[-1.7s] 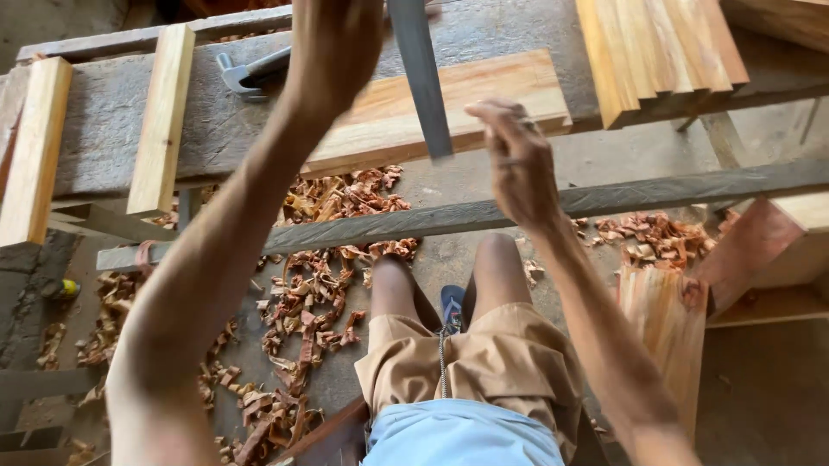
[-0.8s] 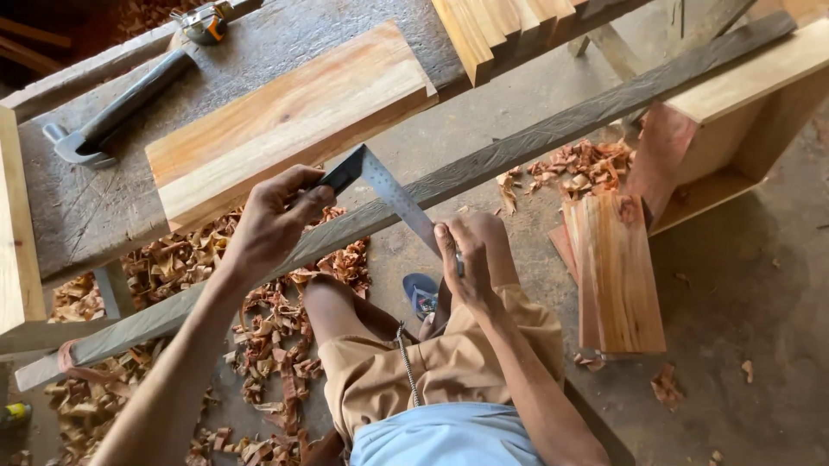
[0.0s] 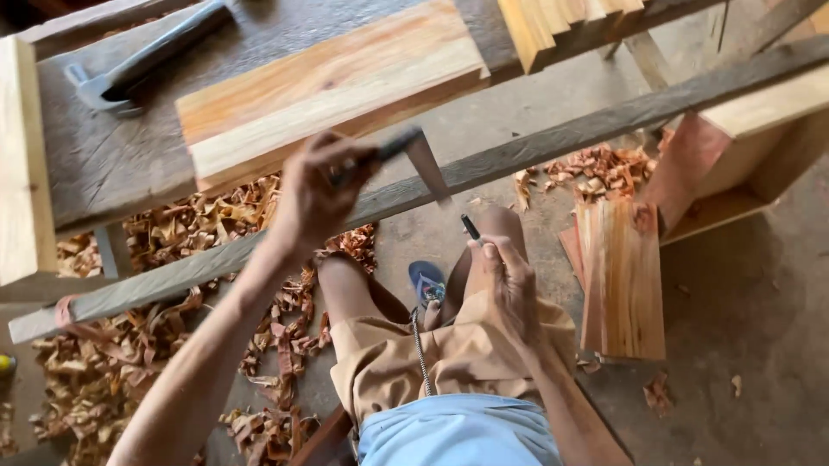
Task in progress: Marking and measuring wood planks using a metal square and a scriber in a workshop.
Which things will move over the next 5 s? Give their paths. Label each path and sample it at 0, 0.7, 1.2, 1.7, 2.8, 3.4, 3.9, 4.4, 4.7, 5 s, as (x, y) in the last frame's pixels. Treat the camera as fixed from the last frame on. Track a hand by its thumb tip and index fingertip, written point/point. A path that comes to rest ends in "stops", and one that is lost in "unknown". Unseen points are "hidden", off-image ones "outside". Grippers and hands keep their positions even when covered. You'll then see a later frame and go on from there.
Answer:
metal try square with black handle: (414, 144) (442, 73) (444, 71) (445, 73) (447, 72) (448, 72) (447, 71) (430, 76) stops
thin pen-like scriber: (471, 229) (545, 255) (543, 229) (529, 191) (502, 118) (495, 118) (489, 148) (510, 181) (508, 173) (495, 156)
left hand: (374, 166)/(381, 154) (404, 80)/(401, 66) (403, 79)/(401, 72) (403, 81)/(399, 71) (405, 83)/(405, 67) (406, 82)/(407, 65) (406, 81)/(404, 65) (387, 87)/(389, 75) (387, 87)/(386, 79) (387, 88)/(384, 79)
right hand: (479, 250)/(472, 242) (538, 251)/(548, 247) (549, 235)/(547, 228) (534, 216)/(530, 206) (512, 143)/(514, 130) (507, 140)/(508, 127) (500, 168)/(498, 158) (522, 200)/(521, 192) (519, 194)/(519, 185) (508, 179)/(509, 168)

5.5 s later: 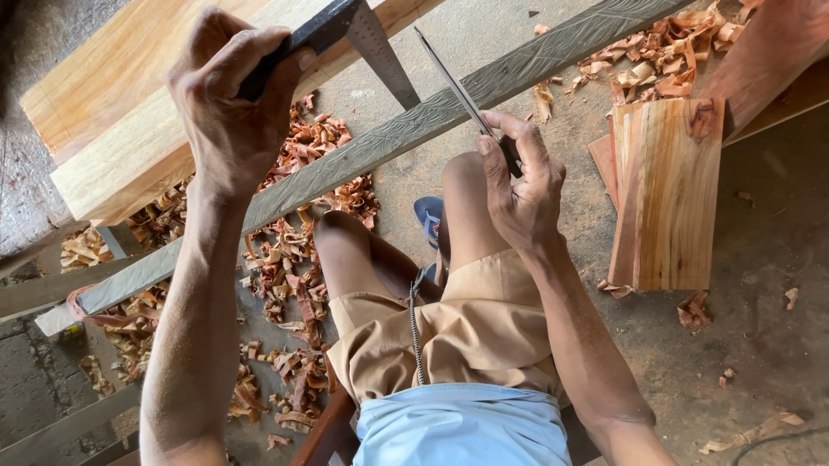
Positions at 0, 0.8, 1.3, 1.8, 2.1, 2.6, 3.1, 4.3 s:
metal try square with black handle: (363, 23) (361, 27) (361, 24) (352, 30) (350, 34) (349, 34) (354, 37) (331, 64)
thin pen-like scriber: (469, 104) (445, 77) (456, 118) (503, 141) (489, 132) (466, 115) (426, 80) (491, 154)
left hand: (302, 59)/(287, 45) (305, 61)/(288, 39) (299, 57)/(285, 41) (290, 60)/(280, 53) (289, 62)/(280, 56) (285, 63)/(281, 57) (291, 63)/(283, 54) (268, 92)/(266, 78)
right hand: (486, 143)/(489, 119) (463, 118)/(466, 89) (477, 147)/(472, 131) (515, 166)/(516, 156) (503, 161)/(507, 150) (482, 147)/(485, 134) (447, 118)/(450, 103) (501, 174)/(505, 164)

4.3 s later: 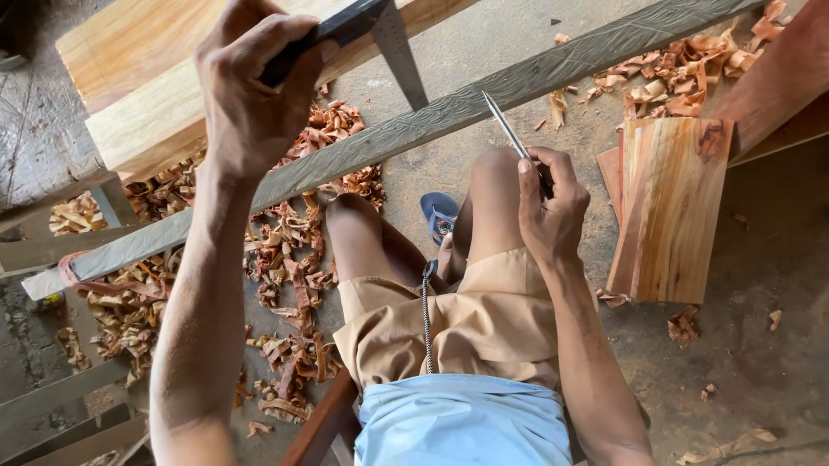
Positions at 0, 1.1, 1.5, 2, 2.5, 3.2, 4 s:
metal try square with black handle: (386, 26) (362, 36) (361, 35) (359, 35) (356, 35) (348, 42) (350, 44)
thin pen-like scriber: (516, 142) (424, 80) (424, 77) (427, 78) (440, 116) (472, 130) (452, 123)
left hand: (320, 46)/(321, 31) (301, 57)/(290, 45) (295, 57)/(290, 43) (295, 58)/(289, 47) (291, 61)/(288, 44) (288, 66)/(280, 55) (292, 68)/(278, 51)
right hand: (524, 163)/(528, 154) (439, 116)/(441, 99) (434, 112)/(437, 92) (437, 111)/(440, 92) (452, 138)/(451, 127) (482, 154)/(487, 140) (462, 149)/(466, 137)

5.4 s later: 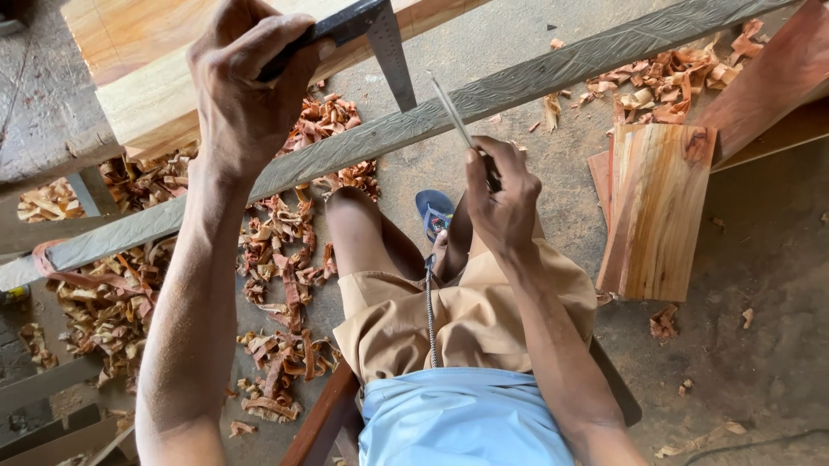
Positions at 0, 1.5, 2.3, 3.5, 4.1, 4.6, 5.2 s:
metal try square with black handle: (382, 26) (356, 42) (355, 39) (338, 49) (340, 49) (339, 55) (338, 58)
thin pen-like scriber: (464, 131) (450, 142) (427, 102) (452, 146) (429, 119) (423, 114) (428, 134)
left hand: (316, 46)/(309, 27) (297, 62)/(283, 44) (295, 59)/(281, 41) (278, 65)/(268, 54) (278, 66)/(269, 53) stops
right hand: (470, 153)/(468, 145) (459, 169)/(462, 157) (436, 130)/(440, 114) (459, 170)/(464, 157) (438, 146)/(443, 130) (432, 141)/(437, 125) (436, 152)/(435, 138)

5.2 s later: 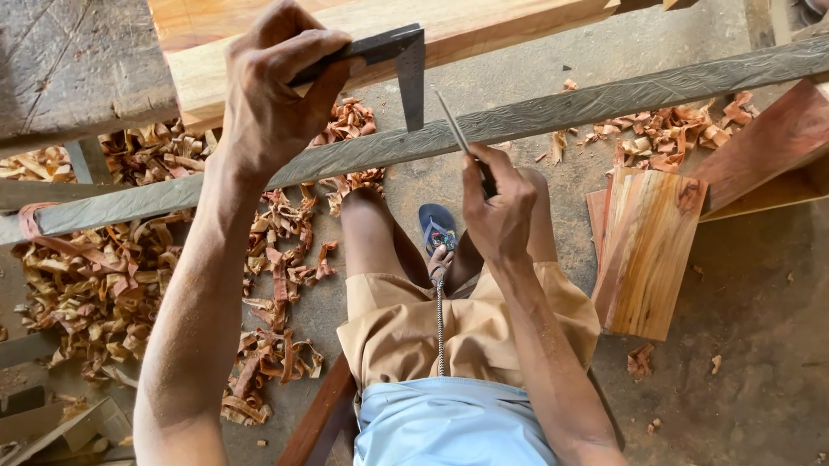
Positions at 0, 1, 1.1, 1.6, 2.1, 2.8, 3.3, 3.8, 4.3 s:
metal try square with black handle: (408, 57) (358, 76) (357, 78) (356, 77) (353, 76) stops
thin pen-like scriber: (464, 144) (454, 154) (450, 150) (427, 137) (411, 128) (450, 171) (452, 170) (444, 163) (420, 136)
left hand: (350, 59)/(347, 42) (298, 86)/(293, 70) (297, 86)/(293, 71) (296, 87)/(291, 71) (295, 85)/(291, 68) (293, 86)/(289, 70) (289, 86)/(287, 72) stops
right hand: (468, 162)/(469, 149) (458, 179)/(461, 167) (455, 176)/(457, 163) (430, 161)/(434, 146) (415, 155)/(420, 139) (453, 191)/(456, 177) (455, 193)/(458, 181) (446, 187)/(449, 173) (424, 164)/(426, 146)

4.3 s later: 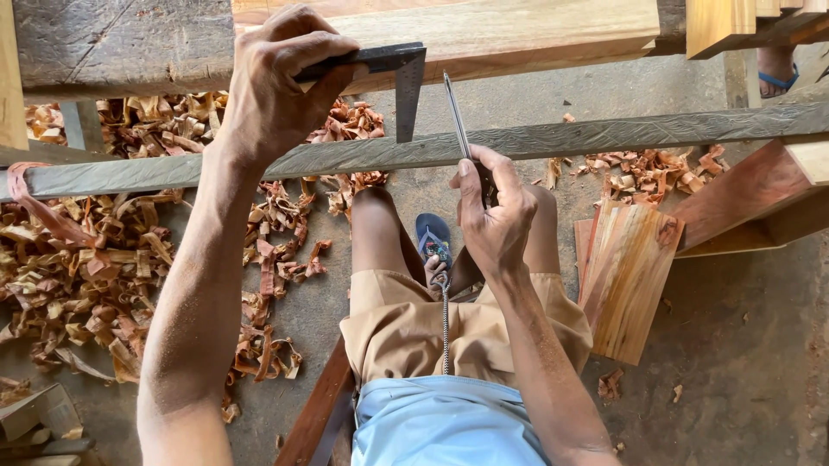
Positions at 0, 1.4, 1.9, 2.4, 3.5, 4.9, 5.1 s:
metal try square with black handle: (409, 70) (372, 78) (367, 78) (367, 74) (371, 80) (429, 204) (404, 122)
thin pen-like scriber: (464, 137) (452, 181) (436, 166) (425, 138) (435, 192) (224, 214) (261, 227)
left hand: (347, 66)/(350, 52) (315, 73)/(311, 58) (310, 74)/(309, 62) (308, 73)/(306, 57) (311, 73)/(310, 59) (257, 232)/(246, 211) (278, 223)/(268, 205)
right hand: (464, 164)/(467, 148) (455, 203)/(461, 192) (437, 191)/(441, 178) (427, 166)/(432, 151) (433, 204)/(432, 197) (468, 208)/(459, 192) (451, 114)/(460, 109)

